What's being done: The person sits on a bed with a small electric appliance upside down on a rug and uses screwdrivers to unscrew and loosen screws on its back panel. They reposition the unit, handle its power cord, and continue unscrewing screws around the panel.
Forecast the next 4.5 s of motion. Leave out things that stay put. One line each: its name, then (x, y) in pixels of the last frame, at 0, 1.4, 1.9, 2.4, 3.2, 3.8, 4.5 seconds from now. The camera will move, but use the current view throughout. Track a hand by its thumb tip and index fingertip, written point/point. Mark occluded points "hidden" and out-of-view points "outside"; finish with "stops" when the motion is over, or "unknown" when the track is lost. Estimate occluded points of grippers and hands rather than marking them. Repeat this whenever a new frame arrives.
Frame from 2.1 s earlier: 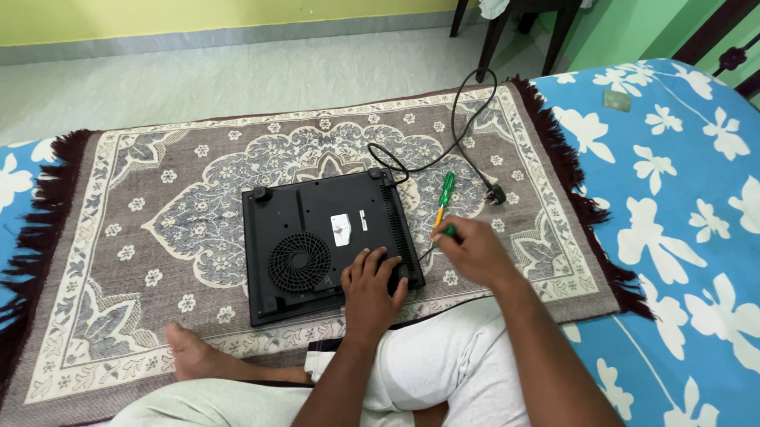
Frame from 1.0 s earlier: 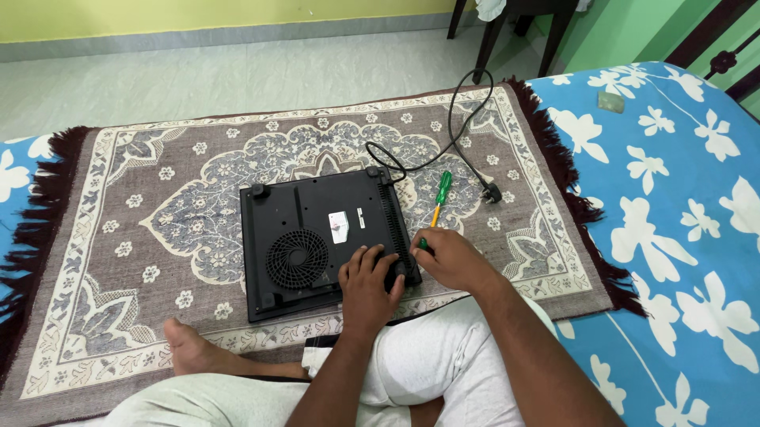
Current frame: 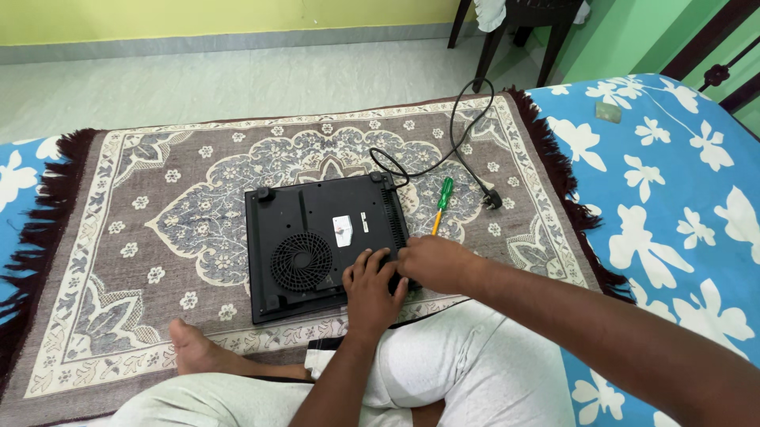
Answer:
small green screwdriver with bare metal shaft: (404, 261) (410, 263) (409, 263) (415, 262) (418, 262) (429, 254) (413, 269)
left hand: (403, 282)/(398, 265) (407, 270)/(410, 266) (415, 273)/(413, 263) (418, 269)/(411, 261) (413, 272)/(417, 267) (417, 266)/(424, 256) (419, 272)/(415, 270)
right hand: (416, 272)/(405, 269) (408, 277)/(410, 265) (409, 257)/(430, 259) (421, 273)/(420, 261) (414, 269)/(423, 259) (427, 269)/(434, 256) (413, 283)/(414, 269)

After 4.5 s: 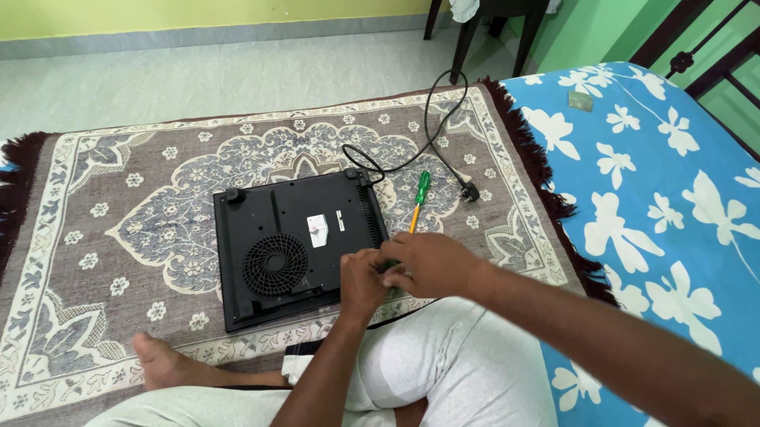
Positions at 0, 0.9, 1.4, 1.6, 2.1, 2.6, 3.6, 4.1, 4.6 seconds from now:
small green screwdriver with bare metal shaft: (392, 266) (398, 235) (428, 232) (413, 230) (432, 239) (425, 207) (347, 222) (329, 223) (390, 191)
left hand: (400, 268)/(395, 267) (390, 265)/(386, 245) (221, 262)/(218, 250) (238, 255)/(235, 245) (234, 251)/(228, 244) (233, 257)/(236, 250) (329, 248)/(328, 233) (302, 232)/(305, 233) (231, 217)/(237, 221)
right hand: (392, 280)/(394, 266) (396, 234)/(394, 221) (410, 209)/(413, 190) (391, 226)/(395, 212) (411, 228)/(417, 223) (421, 222)/(432, 217) (357, 201)/(340, 218) (334, 232)/(335, 218) (384, 196)/(388, 188)

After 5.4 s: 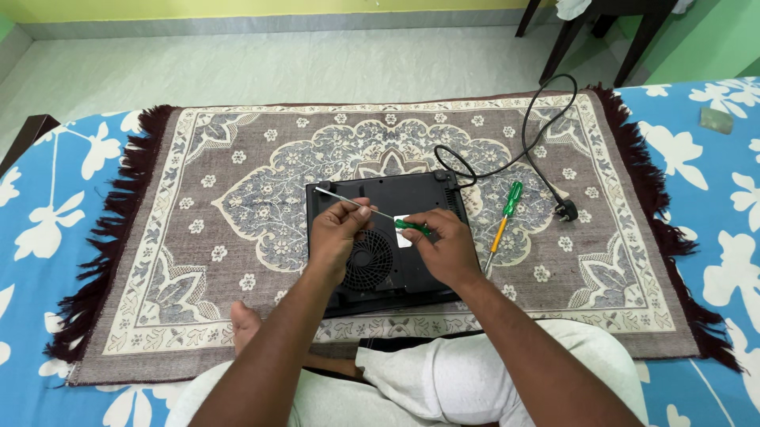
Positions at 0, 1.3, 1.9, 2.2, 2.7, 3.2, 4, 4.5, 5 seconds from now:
small green screwdriver with bare metal shaft: (406, 224) (406, 229) (410, 226) (411, 228) (410, 229) (411, 231) (440, 269) (432, 250) (460, 209)
left hand: (365, 210)/(366, 205) (383, 223)/(385, 220) (355, 203)/(358, 206) (361, 209)/(365, 212) (372, 218)/(378, 217) (376, 220)/(381, 220) (328, 233)/(305, 222) (329, 243)/(304, 224) (341, 258)/(288, 218)
right hand: (405, 232)/(406, 222) (405, 237)/(409, 226) (405, 233)/(414, 224) (408, 235)/(412, 226) (412, 234)/(411, 227) (414, 233)/(412, 230) (443, 265)/(443, 271) (436, 246)/(435, 255) (462, 209)/(459, 210)

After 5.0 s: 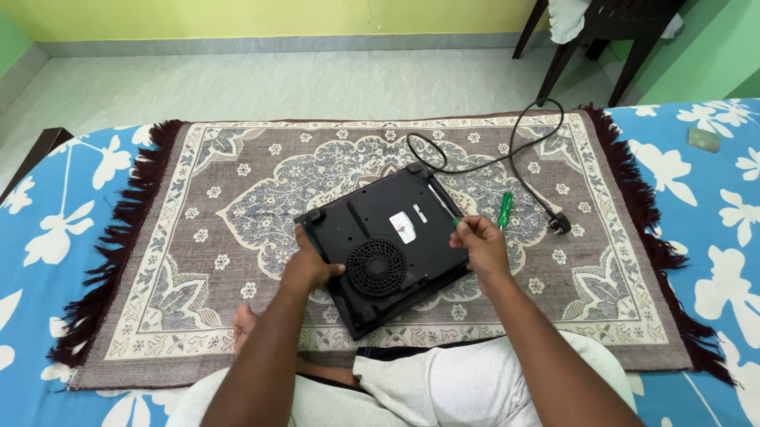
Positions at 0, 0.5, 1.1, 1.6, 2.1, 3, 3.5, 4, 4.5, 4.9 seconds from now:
black induction cooktop with power cord: (387, 246) (398, 239) (398, 237) (391, 228) (379, 223) stops
small green screwdriver with bare metal shaft: (457, 222) (440, 231) (441, 227) (433, 202) (422, 191) (492, 255) (478, 258) (484, 257) (486, 275) (480, 266)
left hand: (341, 269)/(289, 229) (338, 246)/(295, 223) (325, 237)/(307, 255) (349, 282)/(324, 282) (354, 282)/(325, 289) (349, 274)/(320, 279) (350, 275)/(323, 279) stops
right hand: (459, 222)/(456, 224) (444, 231)/(441, 233) (445, 228)/(442, 229) (433, 199)/(430, 199) (421, 187)/(420, 188) (489, 264)/(484, 258) (477, 265)/(477, 262) (492, 264)/(481, 255) (486, 289)/(476, 283) (479, 273)/(472, 276)

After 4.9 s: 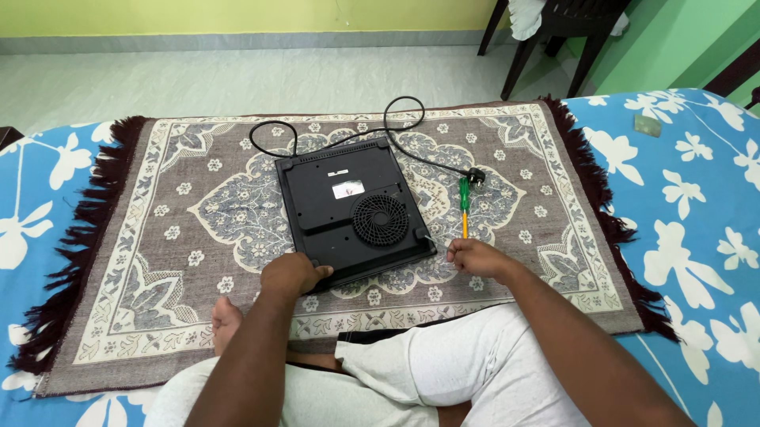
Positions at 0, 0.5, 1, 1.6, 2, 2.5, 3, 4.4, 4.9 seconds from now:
black induction cooktop with power cord: (354, 211) (353, 211) (353, 212) (349, 214) (349, 216) (350, 215) (354, 214) (374, 203) (358, 193)
small green screwdriver with bare metal shaft: (454, 251) (458, 250) (454, 248) (509, 208) (510, 205) (423, 251) (418, 258) (400, 265) (425, 236)
left hand: (332, 270)/(303, 276) (330, 270)/(302, 277) (330, 271)/(301, 279) (326, 275)/(294, 292) (326, 277)/(293, 301) (312, 227)/(279, 220) (306, 238)/(294, 250) (292, 210)/(292, 185) (297, 230)/(294, 229)
right hand: (453, 259)/(447, 262) (442, 265)/(451, 262) (443, 256)/(447, 255) (499, 207)/(505, 207) (496, 208)/(504, 211) (408, 269)/(401, 230) (412, 268)/(401, 236) (383, 277)/(392, 261) (416, 241)/(415, 226)

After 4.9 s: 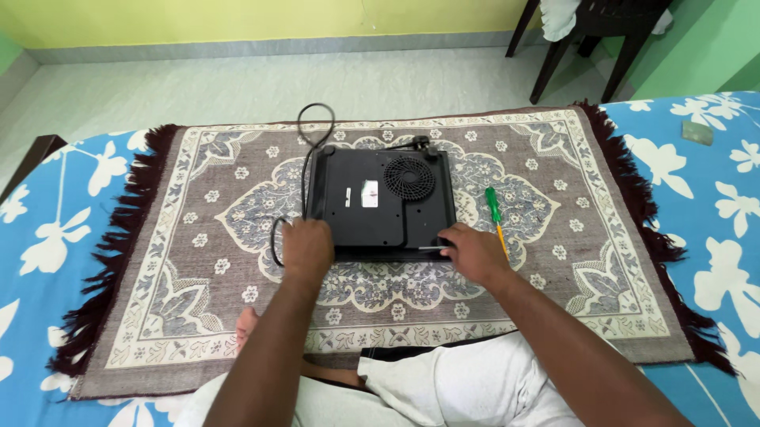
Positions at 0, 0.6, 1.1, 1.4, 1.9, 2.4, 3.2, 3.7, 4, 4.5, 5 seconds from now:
small green screwdriver with bare metal shaft: (450, 247) (497, 246) (494, 231) (489, 228) (482, 228) (489, 236) (485, 235) (503, 223) (547, 218) (544, 226) (538, 230)
left hand: (321, 237)/(318, 236) (339, 258)/(324, 250) (338, 259)/(321, 247) (337, 260)/(324, 248) (338, 260)/(326, 249) (337, 259)/(326, 251) (336, 259)/(325, 252) (333, 260)/(323, 254) stops
right hand: (441, 252)/(440, 236) (494, 249)/(492, 244) (496, 235)/(479, 230) (495, 233)/(477, 231) (486, 232)/(473, 231) (484, 241)/(476, 237) (472, 245)/(476, 238) (489, 227)/(492, 226) (536, 220)/(543, 220) (535, 227)/(543, 226) (529, 233)/(549, 234)

